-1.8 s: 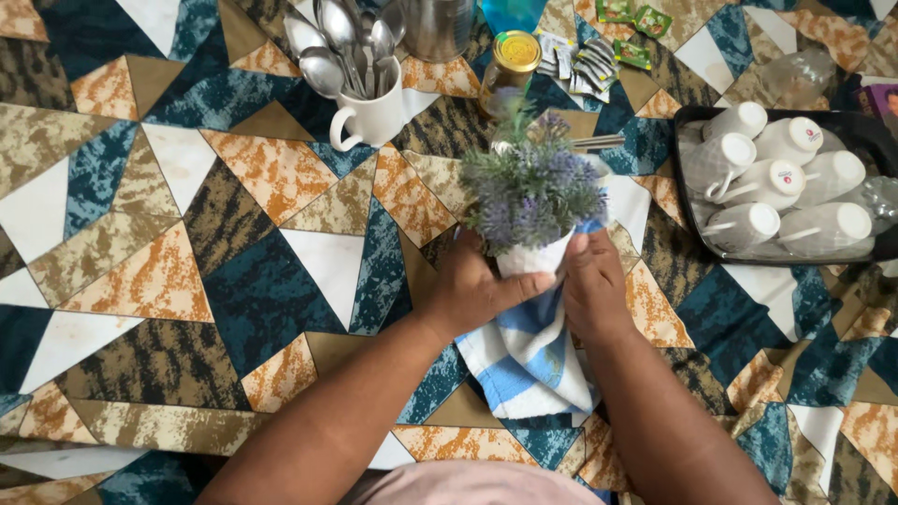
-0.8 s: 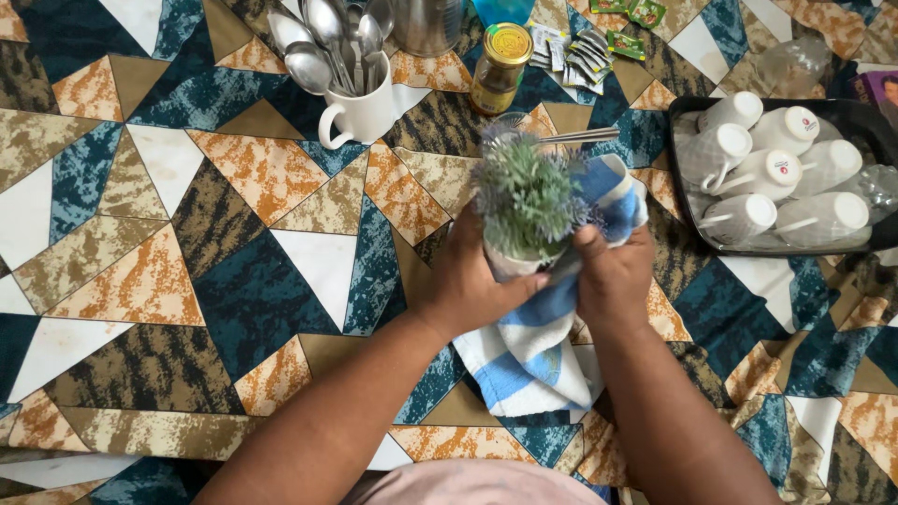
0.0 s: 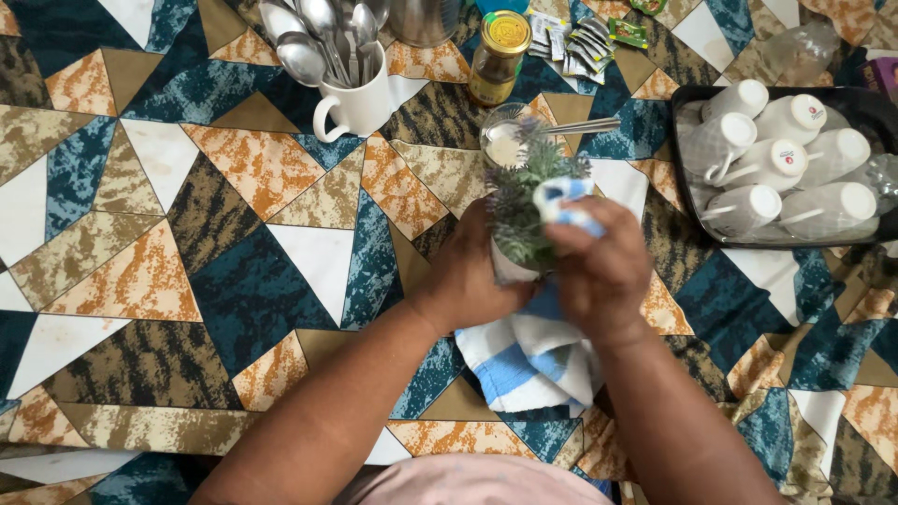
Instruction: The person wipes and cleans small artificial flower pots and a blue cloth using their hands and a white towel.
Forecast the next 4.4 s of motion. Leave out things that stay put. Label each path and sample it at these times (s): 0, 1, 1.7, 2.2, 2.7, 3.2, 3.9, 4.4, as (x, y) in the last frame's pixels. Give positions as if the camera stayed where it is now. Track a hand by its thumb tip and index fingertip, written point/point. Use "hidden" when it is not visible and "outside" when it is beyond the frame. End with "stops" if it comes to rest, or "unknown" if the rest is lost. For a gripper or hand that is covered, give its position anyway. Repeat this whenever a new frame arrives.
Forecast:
artificial lavender plant in white pot: (528, 213) (522, 205) (527, 197) (528, 215) (389, 115) (43, 157) (515, 200) (541, 174)
blue and white striped towel: (536, 334) (576, 277) (588, 277) (555, 309) (565, 285) (541, 303) (540, 316) (526, 274)
left hand: (534, 284)/(519, 204) (519, 270)/(490, 191) (520, 263)/(490, 188) (522, 263)/(496, 195) (417, 228)/(360, 145) (82, 204)/(69, 108) (469, 220)/(513, 196) (509, 239)/(509, 206)
right hand: (564, 234)/(558, 225) (691, 196)/(684, 171) (689, 189)/(686, 158) (587, 212)/(584, 180) (669, 177)/(627, 165) (560, 216)/(537, 206) (566, 238)/(572, 179) (509, 297)/(508, 240)

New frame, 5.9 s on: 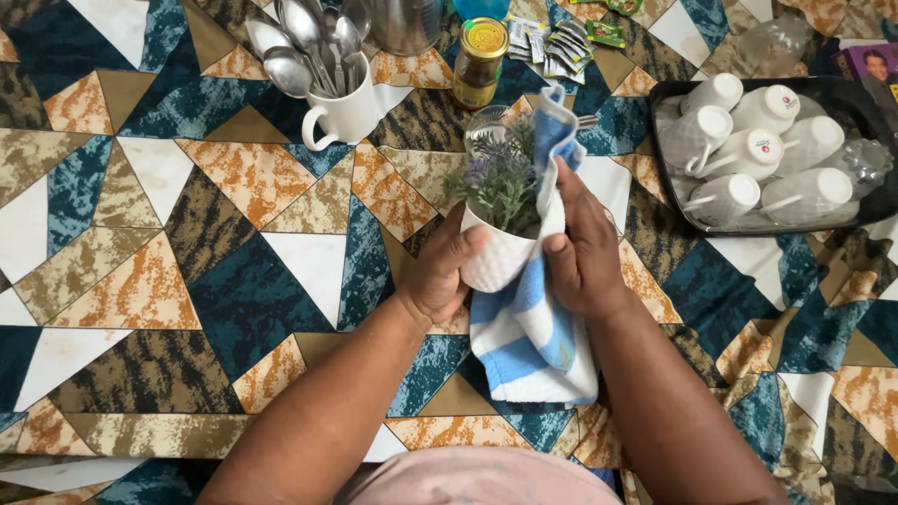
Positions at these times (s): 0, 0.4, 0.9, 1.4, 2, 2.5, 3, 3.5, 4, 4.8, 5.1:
artificial lavender plant in white pot: (501, 210) (499, 197) (481, 184) (477, 180) (493, 192) (503, 215) (505, 202) (487, 183) (501, 200) stops
blue and white striped towel: (533, 306) (559, 266) (525, 295) (505, 306) (551, 276) (530, 312) (523, 313) (543, 275) (522, 311) (527, 300) (541, 289)
left hand: (476, 233)/(497, 191) (457, 223)/(487, 184) (468, 229)/(467, 183) (434, 204)/(475, 181) (444, 217)/(485, 187) (473, 251)/(503, 203) (468, 216)/(502, 185) (446, 217)/(485, 182) (493, 247)/(506, 221) (482, 233)/(497, 194) (482, 230)/(495, 191)
right hand: (553, 238)/(560, 163) (646, 187)/(644, 136) (533, 237)/(551, 170) (502, 289)/(519, 203) (609, 217)/(625, 149) (551, 240)/(566, 168) (555, 290)/(586, 202) (578, 221)/(609, 148) (515, 273)/(536, 189) (552, 251)/(607, 193) (606, 218)/(636, 185)

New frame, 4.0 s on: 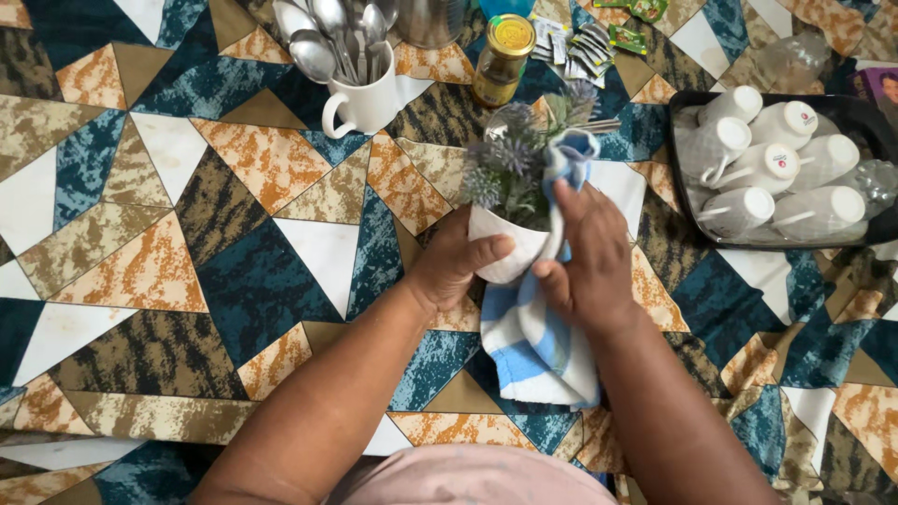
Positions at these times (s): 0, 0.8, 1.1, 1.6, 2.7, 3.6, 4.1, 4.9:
artificial lavender plant in white pot: (515, 196) (514, 191) (514, 191) (519, 224) (516, 203) (506, 206) stops
blue and white striped towel: (535, 309) (538, 298) (553, 288) (543, 309) stops
left hand: (506, 243)/(518, 218) (495, 228)/(510, 190) (495, 226)/(508, 188) (518, 262)/(524, 225) (523, 266)/(530, 224) (463, 197)/(455, 183) (539, 257)/(533, 209) (478, 215)/(482, 196)
right hand: (529, 270)/(554, 186) (566, 250)/(626, 194) (622, 218)/(654, 187) (581, 221)/(563, 218) (538, 247)/(581, 204) (555, 208)/(568, 204) (547, 215)/(562, 209) (541, 217)/(558, 213)

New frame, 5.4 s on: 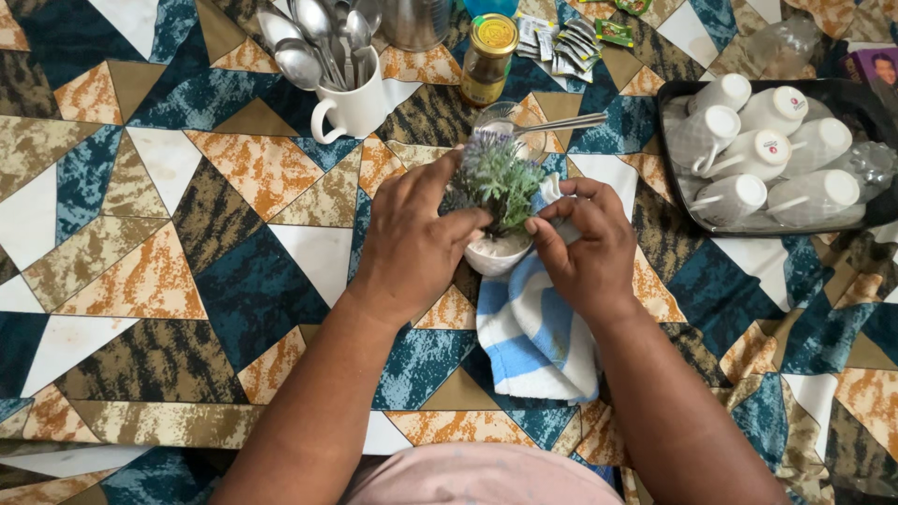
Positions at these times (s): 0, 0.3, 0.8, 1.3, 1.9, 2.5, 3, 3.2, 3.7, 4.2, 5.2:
artificial lavender plant in white pot: (498, 201) (498, 201) (498, 201) (498, 201) (498, 201) (498, 201) (498, 201) (498, 201) (498, 201) (498, 201) (461, 190)
blue and white striped towel: (537, 314) (535, 316) (537, 315) (536, 315) (535, 316) (543, 327) (540, 323) (540, 325) (595, 274) (553, 311) (552, 325)
left hand: (478, 234)/(486, 222) (484, 243)/(475, 237) (461, 231)/(445, 238) (477, 246)/(480, 236) (484, 232)/(472, 232) (514, 288)/(504, 294) (423, 376)/(432, 372) outside (337, 497)/(328, 485) (495, 303)/(466, 206) (481, 254)/(467, 210)
right hand: (528, 223)/(547, 217) (525, 230)/(544, 222) (527, 226)/(542, 219) (528, 224)/(544, 216) (524, 228)/(542, 219) (528, 223)/(546, 217) (530, 230)/(544, 221) (533, 227)/(549, 219) (715, 177)/(742, 154) (586, 219)/(596, 201) (543, 269)/(548, 245)

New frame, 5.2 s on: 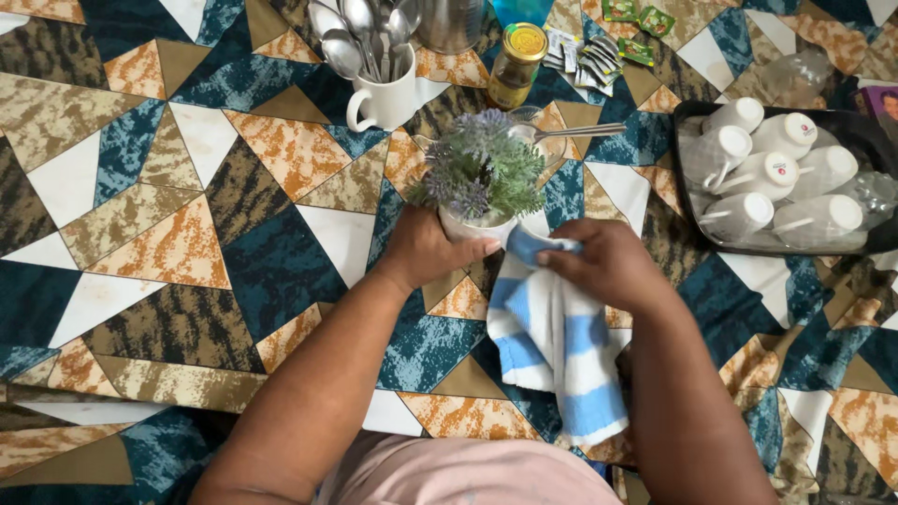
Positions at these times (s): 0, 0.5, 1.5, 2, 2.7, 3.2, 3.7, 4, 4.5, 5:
artificial lavender plant in white pot: (481, 182) (518, 201) (500, 190) (492, 188) (481, 179) (499, 187) (512, 194) (499, 180) (479, 179) (520, 222)
blue and white striped towel: (558, 323) (534, 341) (539, 312) (566, 261) (528, 282) (537, 295) (548, 308) (568, 286) (542, 267) (547, 276)
left hand: (496, 245)/(485, 203) (508, 244)/(515, 216) (498, 248)/(500, 179) (450, 201)/(485, 171) (452, 202)/(473, 166) (503, 248)/(468, 174) (494, 233)/(469, 175) (501, 225)/(451, 165) (482, 214)/(450, 167) (516, 272)/(482, 197)
right hand: (553, 267)/(559, 244) (516, 249)/(525, 244) (533, 254)/(550, 188) (615, 202)/(633, 176) (536, 255)/(559, 219) (572, 236)/(560, 208) (566, 243)/(552, 206) (609, 224)/(580, 190) (578, 232)/(593, 203) (585, 221)/(591, 205)

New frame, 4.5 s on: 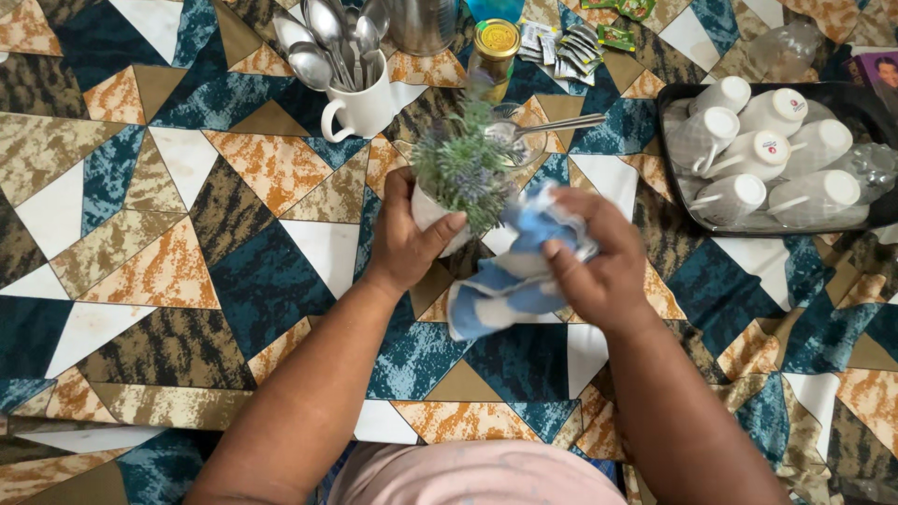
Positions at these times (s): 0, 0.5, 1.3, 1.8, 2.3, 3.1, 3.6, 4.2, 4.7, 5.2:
artificial lavender plant in white pot: (457, 182) (500, 223) (501, 197) (484, 202) (474, 199) (483, 206) (487, 205) (494, 202) (468, 205) (472, 196)
blue and white striped towel: (522, 267) (528, 276) (496, 274) (618, 214) (499, 251) (523, 266) (579, 238) (535, 264) (514, 268) (523, 271)
left hand: (461, 217)/(428, 172) (500, 272)/(462, 200) (479, 242)/(482, 205) (442, 203)/(469, 191) (459, 238)/(472, 193) (461, 249)/(476, 184) (478, 256)/(474, 184) (478, 254)/(474, 189) (476, 239)/(440, 173) (450, 206)/(425, 168)
right hand: (555, 229)/(569, 199) (562, 218)/(566, 202) (517, 240)/(521, 231) (687, 173)/(691, 161) (501, 247)/(511, 203) (526, 237)/(539, 203) (617, 206)/(622, 192) (551, 252)/(531, 230) (522, 264)/(503, 237) (536, 253)/(515, 224)

